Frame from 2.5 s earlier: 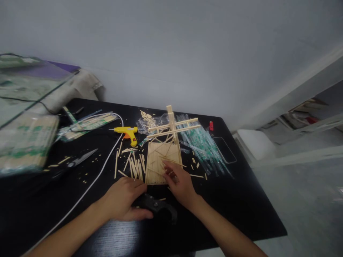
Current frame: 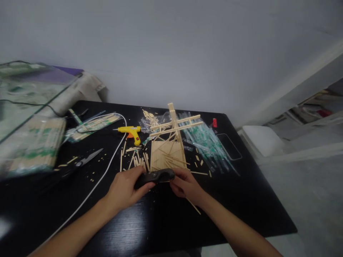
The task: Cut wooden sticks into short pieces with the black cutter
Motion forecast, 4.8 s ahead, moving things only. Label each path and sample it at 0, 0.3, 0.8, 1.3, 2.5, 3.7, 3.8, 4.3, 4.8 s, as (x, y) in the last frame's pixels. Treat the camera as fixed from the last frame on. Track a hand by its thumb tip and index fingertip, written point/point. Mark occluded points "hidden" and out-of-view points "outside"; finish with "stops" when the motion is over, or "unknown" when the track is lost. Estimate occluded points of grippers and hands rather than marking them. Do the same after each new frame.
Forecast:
black cutter: (155, 177) (155, 174) (157, 179) (157, 179) (155, 179) (155, 186) (155, 188) (155, 182) (154, 179)
long wooden stick: (186, 198) (187, 197) (187, 200) (186, 198) (185, 201) (188, 207) (187, 207) (184, 205) (184, 202)
left hand: (150, 181)/(144, 179) (149, 178)/(147, 171) (152, 184)/(150, 174) (152, 184)/(151, 175) (151, 183)/(145, 184) (153, 191)/(151, 181) (153, 192)/(153, 182) (152, 186)/(147, 186) (151, 183)/(146, 183)
right hand: (169, 175)/(167, 182) (170, 176)/(169, 180) (169, 178)/(167, 183) (171, 180)/(169, 184) (169, 179)/(167, 184) (173, 191)/(166, 197) (173, 192)/(166, 198) (170, 185)/(165, 193) (169, 180)/(164, 186)

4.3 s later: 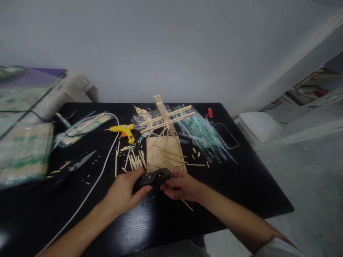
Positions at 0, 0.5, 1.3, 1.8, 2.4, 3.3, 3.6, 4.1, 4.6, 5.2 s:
left hand: (149, 183)/(144, 183) (148, 179)/(143, 180) (148, 183)/(148, 175) (149, 183)/(148, 174) (148, 183)/(146, 178) (149, 181)/(144, 181) (149, 180)/(143, 182) (149, 179)/(144, 181) (149, 178)/(143, 181) (149, 178)/(142, 182)
right hand: (166, 180)/(162, 189) (164, 176)/(161, 182) (166, 180)/(164, 184) (166, 179)/(162, 186) (166, 179)/(162, 186) (165, 178)/(162, 184) (165, 177)/(162, 183) stops

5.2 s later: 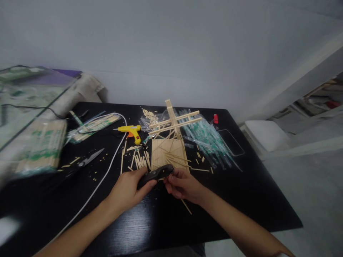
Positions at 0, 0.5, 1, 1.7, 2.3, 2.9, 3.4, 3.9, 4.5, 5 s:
black cutter: (155, 176) (156, 178) (156, 181) (155, 177) (148, 169) (136, 159) (99, 166) (122, 151) (128, 160) (131, 157)
long wooden stick: (181, 199) (182, 201) (183, 202) (182, 199) (179, 192) (181, 194) (184, 195) (184, 211) (178, 215) (148, 170)
left hand: (154, 179)/(146, 183) (152, 182)/(151, 175) (152, 185)/(153, 174) (153, 181)/(150, 179) (147, 172)/(144, 184) (131, 161)/(141, 181) (98, 180)/(124, 158) (120, 161)/(137, 158) (123, 168)/(138, 170) (125, 157)/(143, 165)
right hand: (170, 176)/(166, 183) (170, 180)/(166, 187) (171, 181)/(165, 193) (169, 179)/(166, 187) (169, 176)/(166, 183) (169, 172)/(165, 180) (168, 173)/(161, 170) (168, 173)/(166, 171) (168, 173)/(168, 171) (173, 165)/(182, 166)

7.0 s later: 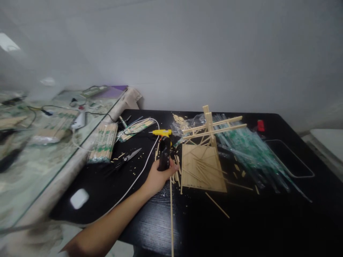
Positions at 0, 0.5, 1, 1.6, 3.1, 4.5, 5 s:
black cutter: (164, 155) (156, 149) (156, 149) (158, 151) (161, 155) (191, 171) (190, 173)
long wooden stick: (171, 211) (171, 202) (172, 201) (173, 200) (179, 191) (183, 185) (183, 186)
left hand: (181, 167)/(173, 170) (174, 159)/(167, 161) (173, 159)/(167, 162) (173, 160)/(167, 163) (174, 161)/(169, 163) (180, 172)/(193, 167) (179, 173)/(194, 169)

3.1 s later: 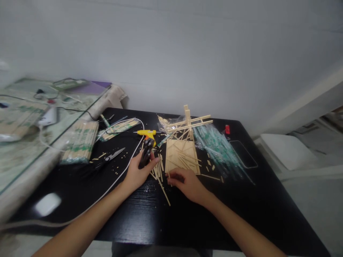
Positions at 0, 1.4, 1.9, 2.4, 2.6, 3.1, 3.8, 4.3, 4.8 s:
black cutter: (146, 153) (172, 166) (171, 168) (169, 169) (168, 167) (158, 164) (160, 174) stops
long wooden stick: (161, 186) (165, 179) (165, 180) (164, 177) (164, 176) (164, 174) hidden hidden hidden
left hand: (158, 159)/(153, 161) (162, 168)/(174, 162) (162, 169)/(174, 164) (164, 171)/(173, 165) (166, 170)/(173, 165) (159, 168)/(161, 159) (149, 177)/(156, 167) (147, 178)/(154, 170) (141, 176)/(151, 171)

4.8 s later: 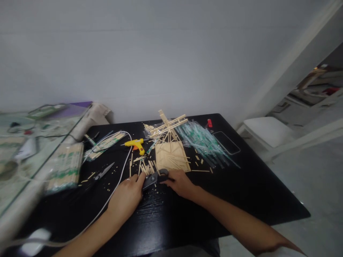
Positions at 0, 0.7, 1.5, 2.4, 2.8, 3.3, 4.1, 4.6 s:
black cutter: (152, 180) (151, 172) (155, 179) (155, 185) (155, 187) (157, 188) (157, 187) (158, 184)
long wooden stick: hidden (158, 168) (168, 182) (169, 185) (170, 189) (171, 191) (171, 188) (171, 184)
left hand: (134, 187)/(143, 180) (150, 175)/(146, 172) (153, 183)/(151, 178) (154, 184)/(148, 185) (154, 184)/(148, 189) (155, 184)/(149, 193) (155, 185)/(149, 188) (158, 189)/(155, 181)
right hand: (161, 182)/(162, 184) (165, 172)/(165, 173) (165, 176)/(163, 175) (166, 172)/(160, 178) (168, 173)/(163, 182) (168, 172)/(165, 181) (170, 170)/(164, 179) (172, 172)/(165, 182)

